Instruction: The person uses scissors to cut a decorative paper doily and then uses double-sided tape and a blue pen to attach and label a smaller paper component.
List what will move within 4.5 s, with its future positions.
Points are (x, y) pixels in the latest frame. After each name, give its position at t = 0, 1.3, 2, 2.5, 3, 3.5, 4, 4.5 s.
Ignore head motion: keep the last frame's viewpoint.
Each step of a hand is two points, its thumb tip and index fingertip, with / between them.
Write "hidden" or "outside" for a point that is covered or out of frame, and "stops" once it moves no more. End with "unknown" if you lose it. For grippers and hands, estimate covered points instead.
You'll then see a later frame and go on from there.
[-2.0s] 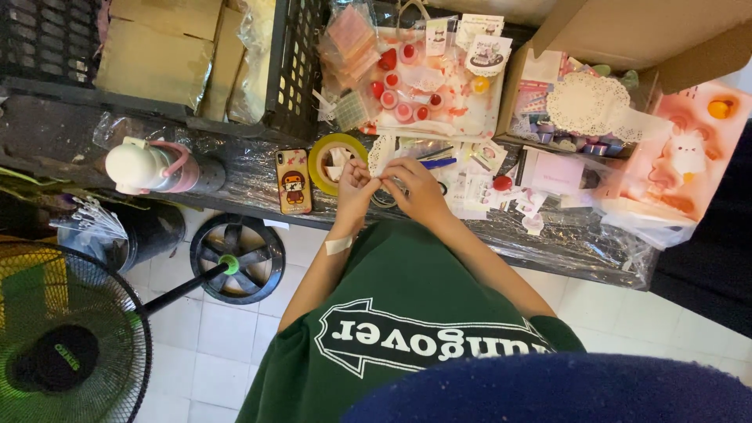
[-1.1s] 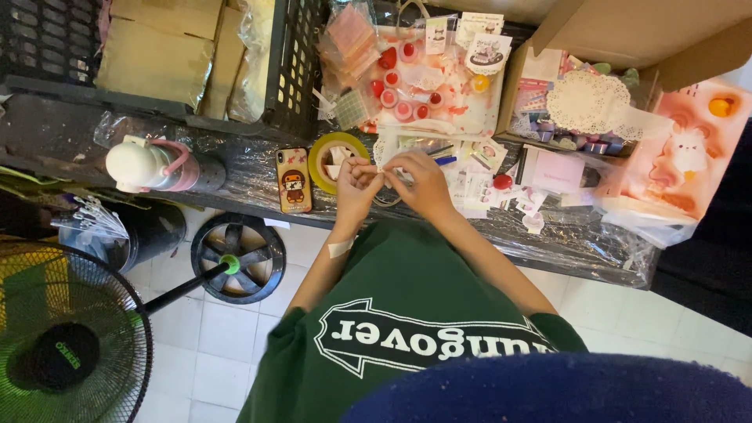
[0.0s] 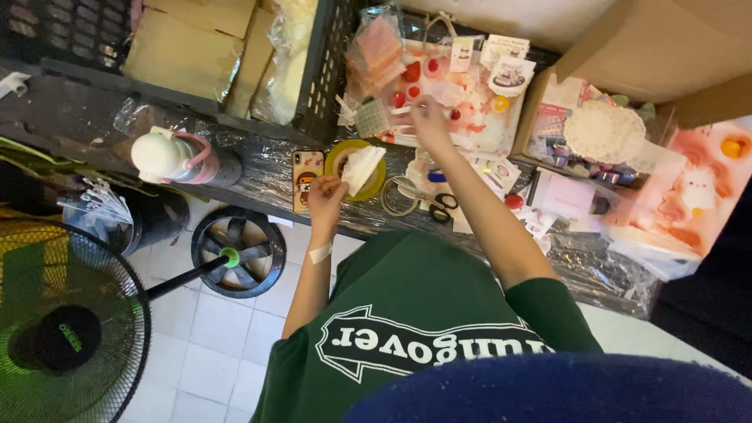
folded white paper doily: (363, 168) (386, 151) (396, 158) (404, 158) (403, 159) (400, 159) (406, 157) (412, 154)
left hand: (345, 184)/(333, 176) (378, 175)/(373, 166) (388, 179)/(380, 171) (391, 179)/(383, 172) (392, 179)/(386, 171) (393, 183)/(382, 170) stops
right hand: (416, 103)/(411, 102) (390, 179)/(394, 170) (399, 181)/(400, 174) (401, 181)/(402, 172) (403, 183)/(405, 177) (403, 180)/(400, 176) (405, 178)/(403, 174) (406, 176)/(405, 174)

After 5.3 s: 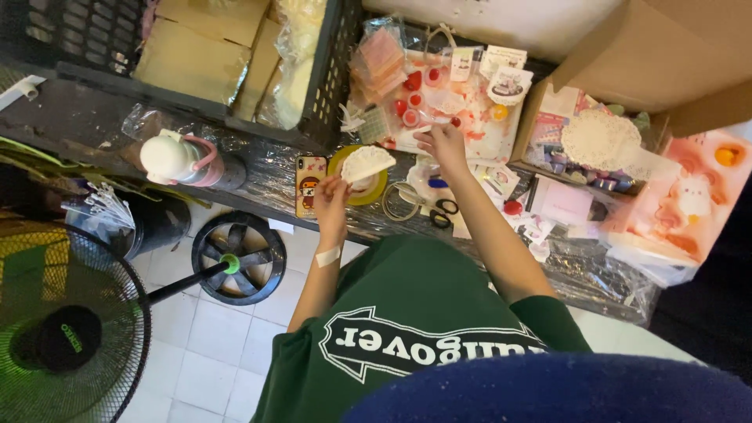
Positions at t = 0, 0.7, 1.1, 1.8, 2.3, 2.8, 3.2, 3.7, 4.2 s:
folded white paper doily: (367, 163) (350, 183) (374, 162) (413, 170) (415, 169) (421, 173) (422, 172) (419, 171) (386, 164)
white tape backing strip: hidden hidden hidden hidden hidden hidden hidden (411, 181) (431, 163)
left hand: (342, 183)/(333, 176) (328, 202)/(321, 199) (351, 183)/(341, 177) (392, 187)/(383, 177) (395, 186)/(383, 183) (398, 187)/(386, 188) (402, 188)/(391, 189) (395, 184)/(386, 187) (360, 180)/(355, 183)
right hand: (435, 123)/(431, 128) (371, 122)/(371, 117) (364, 185)/(366, 179) (402, 190)/(404, 180) (404, 190)/(405, 179) (408, 192)/(411, 183) (415, 191)/(414, 186) (421, 181)/(417, 182) (458, 159)/(453, 163)

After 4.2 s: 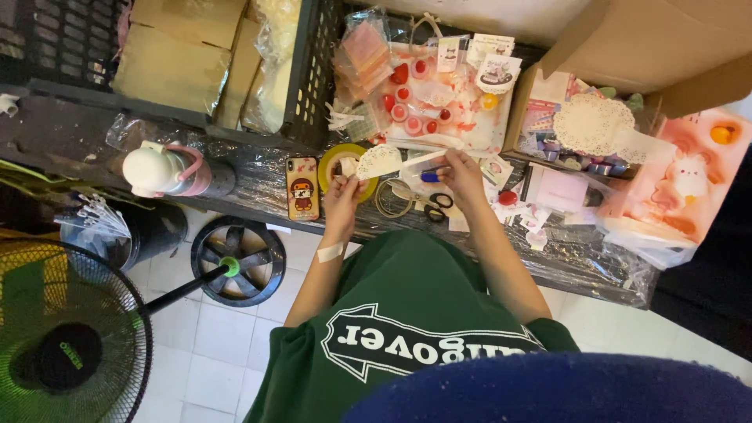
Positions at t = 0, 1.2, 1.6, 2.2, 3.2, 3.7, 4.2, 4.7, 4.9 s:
folded white paper doily: (378, 161) (361, 194) (447, 191) (508, 193) (446, 164) (464, 176) (456, 176) (469, 165) (477, 158)
left hand: (353, 178)/(348, 182) (343, 204)/(337, 207) (416, 206)/(406, 209) (402, 186)/(401, 181) (403, 158)/(402, 158) (412, 160)/(406, 149) (432, 186)/(432, 161) (416, 181)/(407, 144) (414, 180)/(407, 144)
right hand: (450, 151)/(446, 156) (411, 136)/(412, 125) (446, 209)/(450, 197) (504, 208)/(512, 201) (453, 165)/(448, 157) (468, 178)/(467, 172) (460, 179)/(460, 172) (477, 172)/(479, 165) (481, 174)/(484, 167)

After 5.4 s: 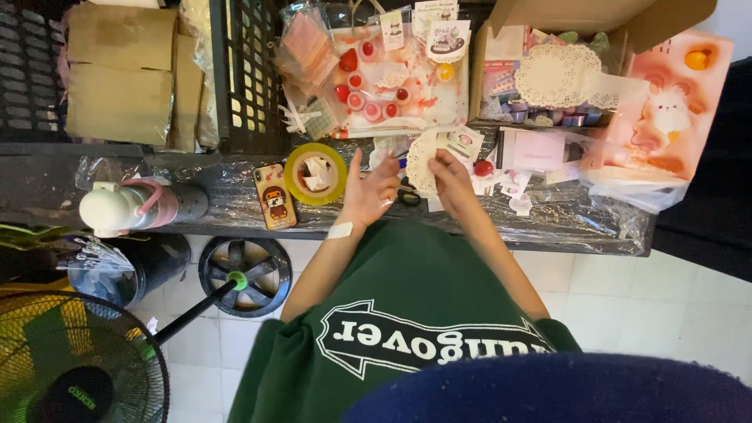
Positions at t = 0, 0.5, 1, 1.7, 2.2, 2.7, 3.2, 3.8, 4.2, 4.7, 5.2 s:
folded white paper doily: (423, 161) (414, 172) (453, 165) (424, 174) (421, 177) (448, 195) (450, 197) (450, 194) (442, 172) (430, 185) (435, 195)
small clear plastic bag: (385, 162) (381, 177) (372, 186) (349, 173) (400, 209) (384, 215) (402, 218) (401, 226) (393, 212) (397, 202) (395, 217)
left hand: (357, 150)/(390, 156) (351, 170)/(395, 153) (360, 167)/(358, 159) (340, 161)/(342, 134) (399, 184)/(406, 184) (409, 175)/(421, 175) (422, 191)/(423, 179) (421, 199)/(422, 187) (393, 174)/(402, 195) (391, 168)/(410, 181) (413, 185)/(427, 177)
right hand: (431, 162)/(430, 152) (420, 169)/(408, 158) (452, 157)/(446, 179) (445, 175)/(431, 175) (437, 186)/(423, 186) (471, 158)/(460, 189) (462, 168)/(460, 191) (455, 161)/(458, 188) (473, 155)/(444, 176) (441, 187)/(420, 172) (430, 180)/(413, 171)

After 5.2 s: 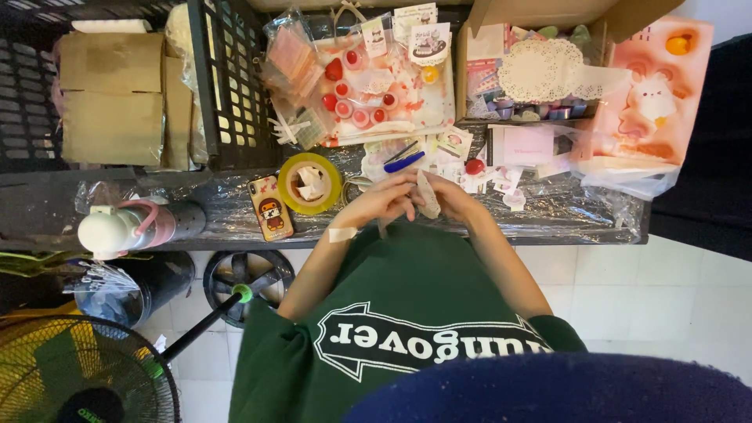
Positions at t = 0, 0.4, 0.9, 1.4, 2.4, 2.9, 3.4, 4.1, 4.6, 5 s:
folded white paper doily: (428, 195) (423, 203) (413, 172) (437, 152) (422, 153) (421, 154) (421, 152) (447, 153) (441, 165) (436, 179)
small clear plastic bag: (389, 220) (397, 221) (398, 212) (400, 194) (434, 202) (419, 200) (424, 185) (398, 177) (415, 178) (417, 187)
left hand: (404, 187)/(418, 178) (414, 194)/(415, 195) (401, 179)/(404, 180) (389, 186)/(382, 164) (412, 172)/(420, 180) (407, 171)/(410, 169) (404, 166)/(407, 165) (377, 169)/(372, 160) (396, 174)/(399, 167) (404, 186)/(408, 167)
right hand: (421, 181)/(404, 173) (423, 182)/(408, 190) (422, 183)/(430, 177) (442, 160)/(438, 157) (424, 164)/(430, 163) (425, 166)/(427, 164) (421, 167)/(426, 161) (451, 162)/(449, 162) (443, 178)/(452, 165) (457, 174)/(449, 169)

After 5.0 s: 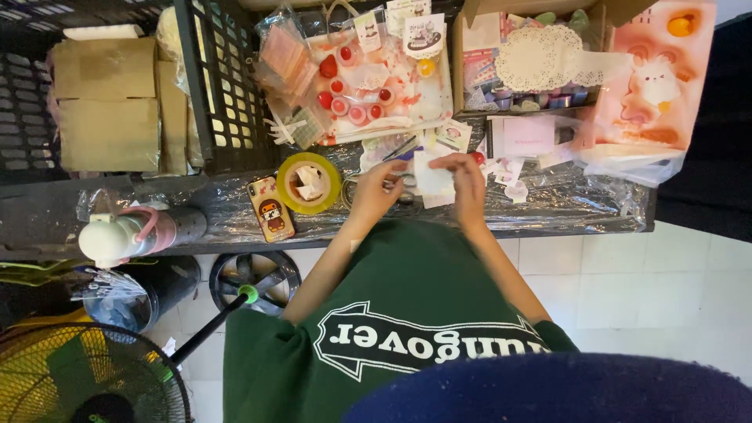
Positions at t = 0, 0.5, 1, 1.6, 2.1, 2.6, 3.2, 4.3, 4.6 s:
folded white paper doily: (432, 174) (429, 189) (427, 188) (424, 185) (422, 184) stops
left hand: (401, 182)/(403, 162) (417, 192)/(408, 145) (410, 177)/(405, 147) (411, 180)/(414, 157) stops
right hand: (454, 168)/(445, 163) (427, 166)/(440, 146) (426, 160)/(438, 147) (424, 157)/(439, 145) stops

